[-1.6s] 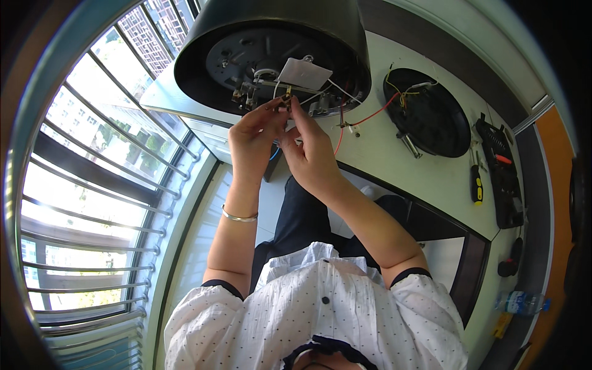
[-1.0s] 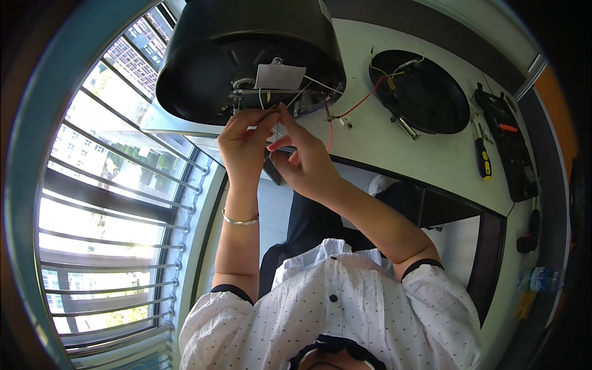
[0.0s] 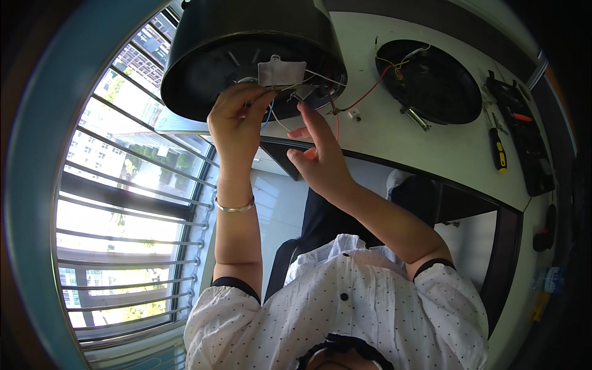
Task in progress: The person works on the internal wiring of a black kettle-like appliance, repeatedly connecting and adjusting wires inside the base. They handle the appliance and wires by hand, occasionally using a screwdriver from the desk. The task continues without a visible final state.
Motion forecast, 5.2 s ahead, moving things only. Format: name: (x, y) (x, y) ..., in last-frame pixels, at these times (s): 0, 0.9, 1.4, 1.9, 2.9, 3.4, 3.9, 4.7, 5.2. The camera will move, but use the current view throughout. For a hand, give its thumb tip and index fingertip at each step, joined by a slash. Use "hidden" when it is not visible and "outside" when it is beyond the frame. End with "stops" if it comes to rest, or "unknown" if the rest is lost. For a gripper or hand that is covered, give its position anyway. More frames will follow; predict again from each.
wire bundle with metal terminal: (276, 92) (280, 91) (289, 90) (293, 88) (293, 73) (279, 77) (277, 77) (274, 95) (267, 99)
left hand: (267, 97)/(265, 88) (268, 96)/(270, 89) (277, 93)/(281, 85) (279, 91)/(284, 84) (279, 69)/(283, 61) (269, 78)/(272, 72) (263, 78)/(268, 72) (259, 99)/(262, 94) (259, 104)/(262, 101)
right hand: (290, 152)/(307, 101) (291, 129)/(294, 96) (288, 129)/(294, 91) stops

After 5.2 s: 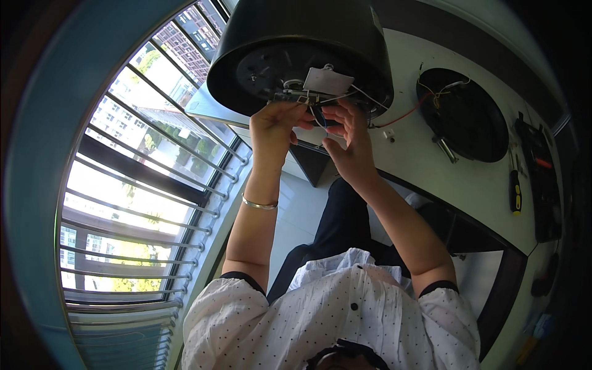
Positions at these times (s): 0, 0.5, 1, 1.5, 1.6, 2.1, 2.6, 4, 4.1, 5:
wire bundle with metal terminal: (308, 104) (309, 100) (312, 105) (314, 106) (311, 102) (306, 99) (303, 98) (328, 85) stops
left hand: (299, 107)/(303, 104) (300, 105)/(303, 102) (303, 113)/(306, 103) (301, 109)/(305, 102) (299, 106)/(302, 100) (294, 103)/(293, 99) (295, 102)/(287, 97) (323, 90)/(316, 86) stops
right hand: (324, 139)/(338, 99) (325, 139)/(340, 98) (325, 142)/(341, 99) (325, 144)/(342, 98) (325, 143)/(342, 98) (325, 146)/(344, 98) (349, 144)/(365, 114) (410, 107)/(416, 95) (398, 124)/(402, 112) (379, 143)/(384, 129)

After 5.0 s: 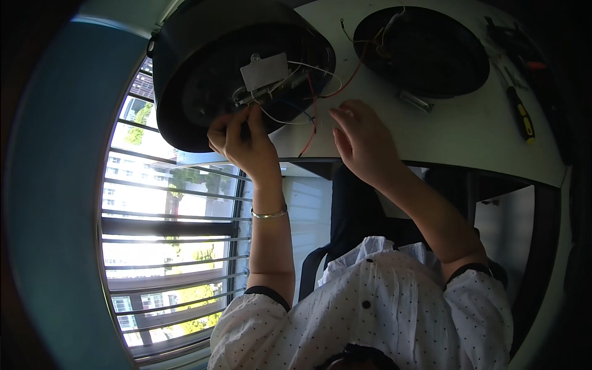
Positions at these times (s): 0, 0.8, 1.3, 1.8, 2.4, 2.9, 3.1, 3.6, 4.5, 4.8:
wire bundle with metal terminal: (257, 103) (265, 103) (279, 105) (279, 101) (261, 82) (255, 72) (257, 70) (254, 65) (283, 88) (287, 95)
left hand: (259, 109)/(252, 110) (267, 111)/(262, 111) (278, 114)/(275, 113) (277, 114)/(274, 110) (257, 86)/(255, 84) (251, 76)/(249, 77) (251, 74)/(249, 75) (250, 73)/(247, 74) (275, 96)/(273, 94) (284, 107)/(280, 104)

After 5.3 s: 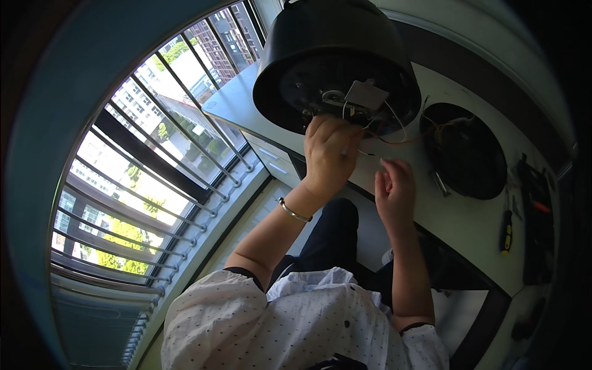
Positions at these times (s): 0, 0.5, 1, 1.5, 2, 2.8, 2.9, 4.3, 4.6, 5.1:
wire bundle with metal terminal: (364, 129) (363, 131) (355, 126) (367, 140) (366, 141) (371, 149) (372, 149) (348, 124) (350, 119) (355, 130)
left hand: (356, 132)/(358, 129) (356, 136)/(356, 131) (345, 130)/(346, 129) (359, 149)/(358, 144) (355, 149)/(355, 145) (364, 160)/(361, 154) (363, 160)/(360, 154) (336, 123)/(338, 118) (339, 123)/(339, 118) (343, 134)/(343, 129)
right hand: (379, 174)/(385, 162) (380, 173)/(385, 162) (380, 173)/(384, 162) (380, 174)/(385, 162) (379, 174)/(384, 163) (380, 175)/(384, 163) (379, 175)/(384, 163) (386, 141)/(388, 131) (398, 134)/(401, 124) (382, 153)/(383, 139)

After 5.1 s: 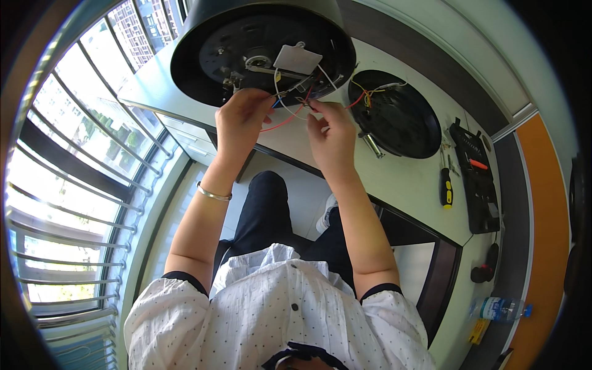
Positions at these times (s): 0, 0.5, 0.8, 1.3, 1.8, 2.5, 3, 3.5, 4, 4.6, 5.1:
wire bundle with metal terminal: (281, 95) (280, 97) (279, 99) (279, 93) (269, 97) (291, 103) (296, 112) (295, 113) (298, 115) stops
white, yellow and red wire harness: (372, 92) (372, 92) (372, 92) (372, 92) (372, 92) (376, 95) (384, 99) (384, 102) (381, 103) stops
left hand: (268, 101)/(269, 96) (267, 104)/(267, 99) (267, 105)/(267, 100) (266, 100)/(265, 94) (254, 101)/(255, 96) (272, 116)/(271, 109) (278, 123)/(276, 118) (274, 124)/(275, 120) (280, 127)/(278, 123) stops
right hand: (311, 118)/(312, 103) (311, 122)/(313, 106) (315, 120)/(316, 106) (311, 121)/(313, 107) (379, 111)/(386, 101) (378, 78)/(382, 77) (415, 73)/(398, 84) (412, 77)/(401, 90) (407, 79)/(395, 99) (390, 85)/(384, 103) (387, 87)/(383, 103)

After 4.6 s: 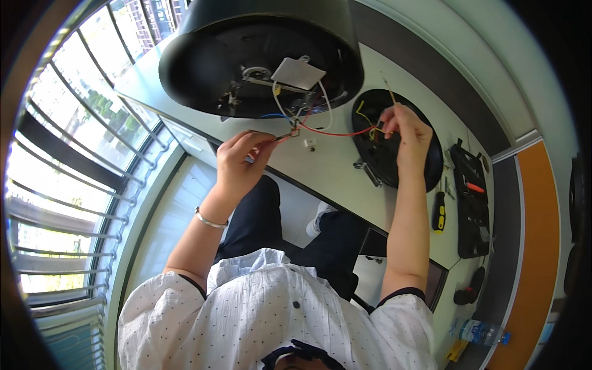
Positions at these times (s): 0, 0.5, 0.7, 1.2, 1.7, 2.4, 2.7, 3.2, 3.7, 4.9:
wire bundle with metal terminal: (294, 131) (296, 133) (295, 133) (302, 136) (304, 132) (286, 97) (284, 96) (283, 95) (285, 97) (281, 112)
left hand: (273, 142)/(273, 137) (273, 144)/(273, 138) (275, 143)/(273, 138) (273, 144)/(272, 139) (293, 135)/(303, 121) (286, 107)/(284, 97) (283, 109)/(279, 100) (281, 106)/(279, 97) (283, 109)/(281, 101) (271, 117)/(272, 107)
right hand: (397, 108)/(388, 126) (394, 111)/(388, 126) (397, 107)/(390, 122) (404, 106)/(394, 119) (407, 102)/(396, 108) (402, 112)/(412, 103) (391, 133)/(414, 122) (346, 132)/(357, 118) (322, 122)/(341, 96) (369, 119)/(376, 106)

